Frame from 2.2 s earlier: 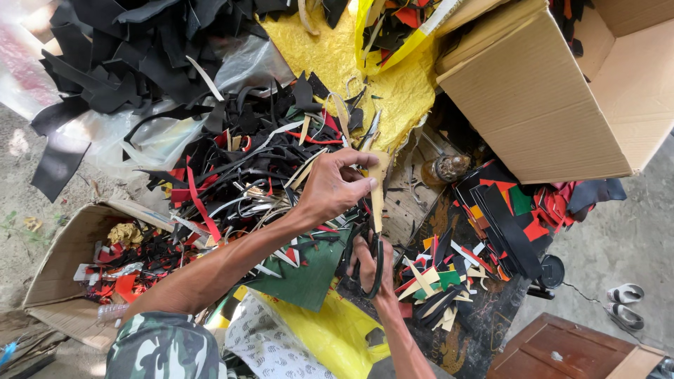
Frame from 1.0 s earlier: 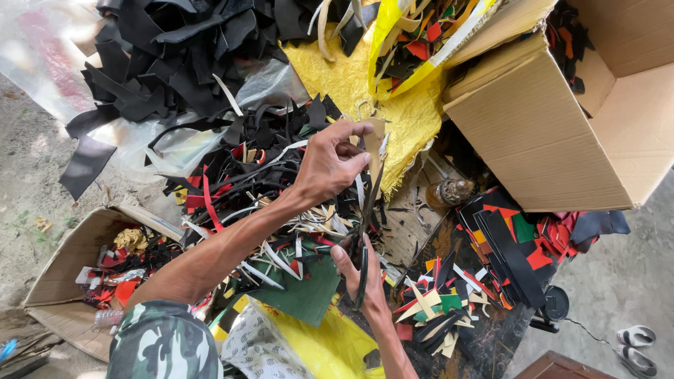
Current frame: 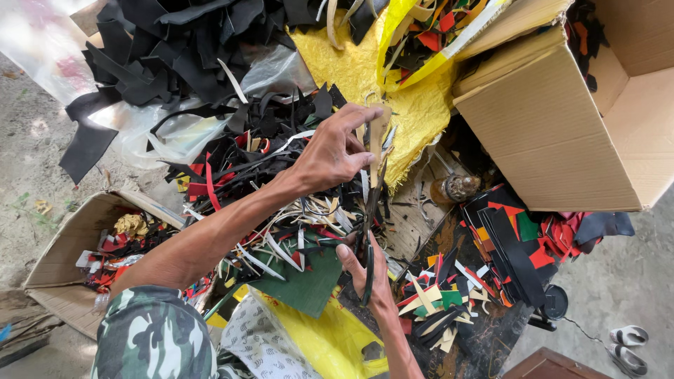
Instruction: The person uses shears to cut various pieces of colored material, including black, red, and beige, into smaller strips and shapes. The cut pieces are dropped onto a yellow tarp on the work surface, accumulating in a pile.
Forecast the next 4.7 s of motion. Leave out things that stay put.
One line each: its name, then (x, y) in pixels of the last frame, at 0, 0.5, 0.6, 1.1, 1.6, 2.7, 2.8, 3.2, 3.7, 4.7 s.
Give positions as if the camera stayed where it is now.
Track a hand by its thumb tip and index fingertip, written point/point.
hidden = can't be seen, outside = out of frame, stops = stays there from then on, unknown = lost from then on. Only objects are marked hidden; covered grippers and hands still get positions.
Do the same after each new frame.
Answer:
large black-handled shears: (370, 219) (371, 220) (371, 220) (370, 222) (371, 224) (373, 224) (374, 224) (374, 226) (373, 229) (375, 235)
wide tapered beige piece: (377, 141) (379, 143) (380, 143) (378, 148) (378, 149) (382, 155) (382, 156) (382, 159) (383, 162) (385, 178)
left hand: (371, 159)/(383, 110) (373, 164)/(383, 115) (373, 164)/(383, 115) (370, 164)/(381, 116) (372, 166)/(381, 119) (374, 173)/(386, 125) (374, 174)/(385, 125) (375, 176)/(384, 128) (376, 180)/(385, 131) (379, 188)/(389, 156)
right hand: (340, 248)/(348, 246) (343, 246)/(350, 249) (345, 245)/(352, 250) (345, 253)/(352, 255) (356, 255)/(355, 261) (349, 249)/(356, 261) (352, 248)/(357, 262) (357, 250)/(357, 265) (357, 254)/(358, 268) (355, 255)/(358, 261)

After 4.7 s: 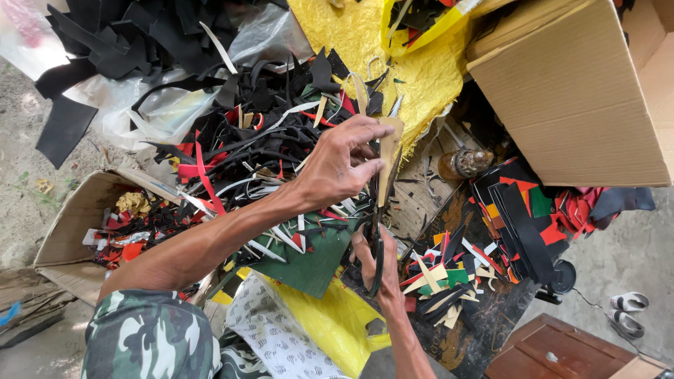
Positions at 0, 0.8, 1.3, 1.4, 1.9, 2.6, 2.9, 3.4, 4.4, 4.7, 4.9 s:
large black-handled shears: (377, 214) (377, 219) (376, 221) (375, 221) (376, 219) (382, 223) (381, 225) (379, 228) (490, 244) (473, 244) (443, 232)
wide tapered beige piece: (388, 154) (386, 161) (386, 162) (385, 163) (388, 162) (390, 180) (389, 182) (387, 185) (399, 237) (446, 247) (446, 247)
left hand: (381, 165)/(392, 130) (380, 169)/(390, 136) (382, 169)/(390, 138) (380, 171)/(389, 140) (381, 166)/(389, 136) (384, 183)/(395, 153) (384, 184)/(394, 154) (382, 187)/(395, 158) (397, 236)/(408, 198) (355, 153)/(357, 149) (360, 155)/(369, 148)
right hand: (356, 235)/(360, 241) (361, 242)/(359, 249) (359, 242)/(358, 257) (357, 241)/(357, 259) (358, 239)/(358, 255) (363, 233)/(360, 241) (364, 234)/(360, 245) (359, 235)/(356, 252) (450, 248)/(437, 263) (436, 248)/(427, 258) (416, 241)/(407, 260)

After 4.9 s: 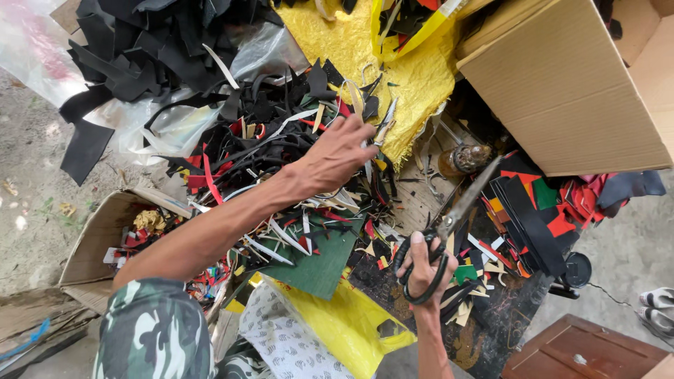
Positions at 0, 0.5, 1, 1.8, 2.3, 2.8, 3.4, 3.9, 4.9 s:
large black-handled shears: (445, 225) (418, 217) (385, 214) (376, 205) (384, 207) (381, 210) (376, 210) (381, 212) (479, 237)
white strip: (368, 164) (360, 113) (347, 119) (358, 149) (352, 146) (364, 138) (359, 136) (359, 154) (448, 253)
left hand: (358, 156)/(367, 148) (356, 123)/(354, 126) (352, 124)/(356, 126) (366, 154)/(370, 151) (366, 156)/(369, 150) (343, 143)/(349, 139) (335, 139)/(341, 135) (338, 154)/(342, 150) (356, 173)/(350, 171)
right hand: (420, 235)/(412, 255) (392, 234)/(395, 252) (358, 240)/(360, 247) (358, 223)/(358, 232) (362, 221)/(362, 242) (357, 239)/(358, 245) (359, 239)/(360, 246) (364, 234)/(368, 252) (457, 248)/(464, 260)

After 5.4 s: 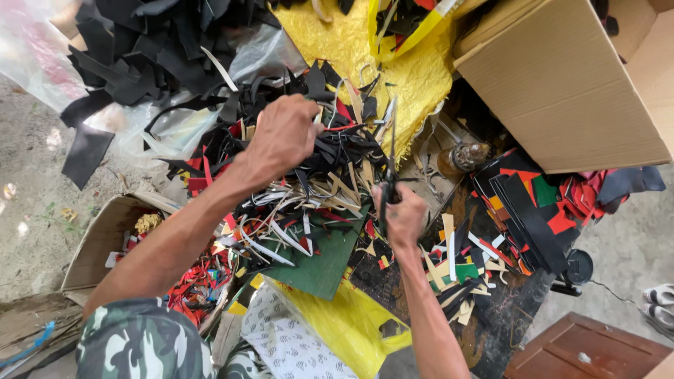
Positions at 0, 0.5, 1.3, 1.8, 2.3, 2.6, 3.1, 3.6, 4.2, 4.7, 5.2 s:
large black-handled shears: (391, 174) (404, 159) (393, 217) (387, 214) (390, 209) (400, 199) (419, 179) (385, 208) (391, 217) (412, 187) (417, 188)
long narrow beige strip: (355, 102) (371, 161) (386, 102) (402, 162) (367, 165) (351, 156) (360, 167) (361, 145) (364, 163) (368, 192) (377, 177)
left hand: (324, 128)/(318, 118) (336, 158)/(336, 153) (355, 136)/(360, 129) (363, 171)/(368, 163) (358, 169)/(360, 158) (352, 143)/(350, 139) (369, 175)/(366, 174) (373, 149)/(366, 150) (374, 173)/(372, 170) (376, 165)/(375, 168) (377, 194)/(378, 180)
right hand: (374, 185)/(380, 189) (382, 183)/(383, 191) (371, 237)/(372, 244) (371, 242)/(373, 243) (374, 231)/(375, 251) (375, 214)/(371, 222) (385, 197)/(383, 205) (358, 229)/(364, 237) (364, 231)/(362, 249) (371, 211)/(369, 214) (377, 209)/(373, 214)

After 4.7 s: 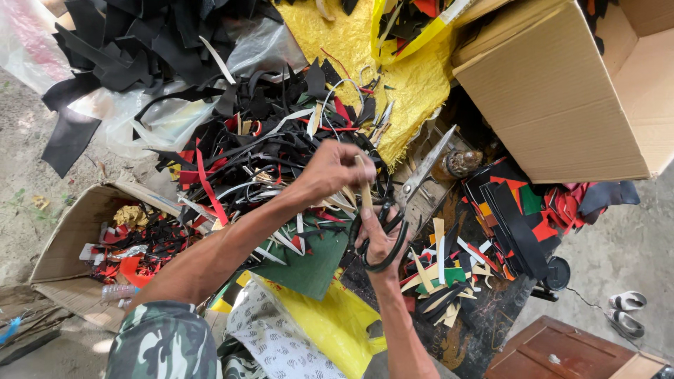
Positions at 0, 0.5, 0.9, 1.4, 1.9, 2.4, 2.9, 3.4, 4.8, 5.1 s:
large black-handled shears: (408, 189) (412, 191) (373, 218) (376, 216) (377, 216) (377, 216) (395, 225) (435, 225) (392, 208) (383, 204)
long narrow beige strip: (365, 192) (376, 178) (373, 141) (379, 150) (381, 166) (379, 175) (364, 199) hidden (419, 233) (419, 233)
left hand: (373, 166)/(372, 168) (373, 195)/(375, 181) (368, 160)/(373, 137) (375, 171)/(380, 149) (374, 185)/(381, 160) (372, 194)/(381, 166) (357, 204)/(365, 196) (336, 157)/(352, 151) (340, 87)/(338, 93) (342, 106)/(337, 107)
right hand: (366, 211)/(364, 215) (372, 209)/(368, 215) (349, 253)/(352, 250) (356, 251)/(358, 257) (356, 245)/(359, 254) (359, 246)/(363, 259) (373, 246)/(380, 263) (402, 245)/(403, 263) (366, 232)/(372, 247) (358, 229)/(362, 237)

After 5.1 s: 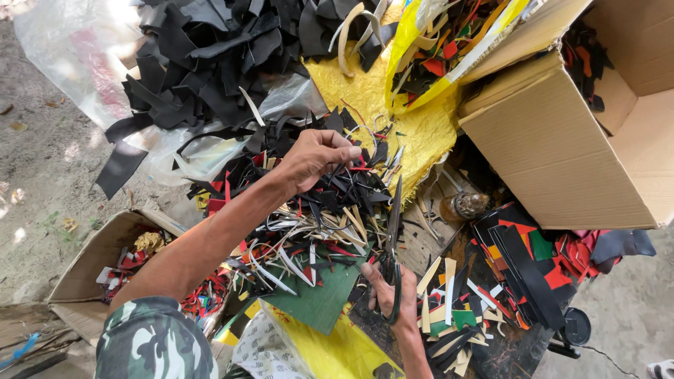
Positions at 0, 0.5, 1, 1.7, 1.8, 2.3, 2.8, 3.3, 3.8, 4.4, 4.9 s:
large black-handled shears: (392, 243) (404, 249) (397, 246) (385, 250) (370, 253) (361, 239) (365, 237) (363, 244) (483, 268) (430, 251) (405, 245)
narrow black strip: hidden hidden hidden (343, 150) (353, 155) (354, 168) (348, 182) (347, 186) hidden hidden hidden
small black scrap: hidden hidden hidden hidden hidden hidden hidden hidden hidden (378, 187) (360, 190)
left hand: (355, 150)/(351, 150) (320, 215)/(327, 214) (330, 184)/(331, 182) (326, 145)/(326, 141) (330, 145)/(329, 141) (339, 161)/(339, 158) (327, 175)/(326, 173) (328, 179)/(325, 177) (382, 274)/(388, 256) (374, 191)/(370, 190) (353, 198)/(353, 177)
right hand: (366, 266)/(371, 275) (380, 270)/(385, 287) (371, 264)/(378, 278) (360, 278)/(357, 277) (355, 288)/(348, 283) (340, 270)/(340, 273) (344, 259)/(343, 265) (345, 258)/(348, 276) (442, 277)/(432, 290) (401, 268)/(398, 287) (379, 259)/(378, 268)

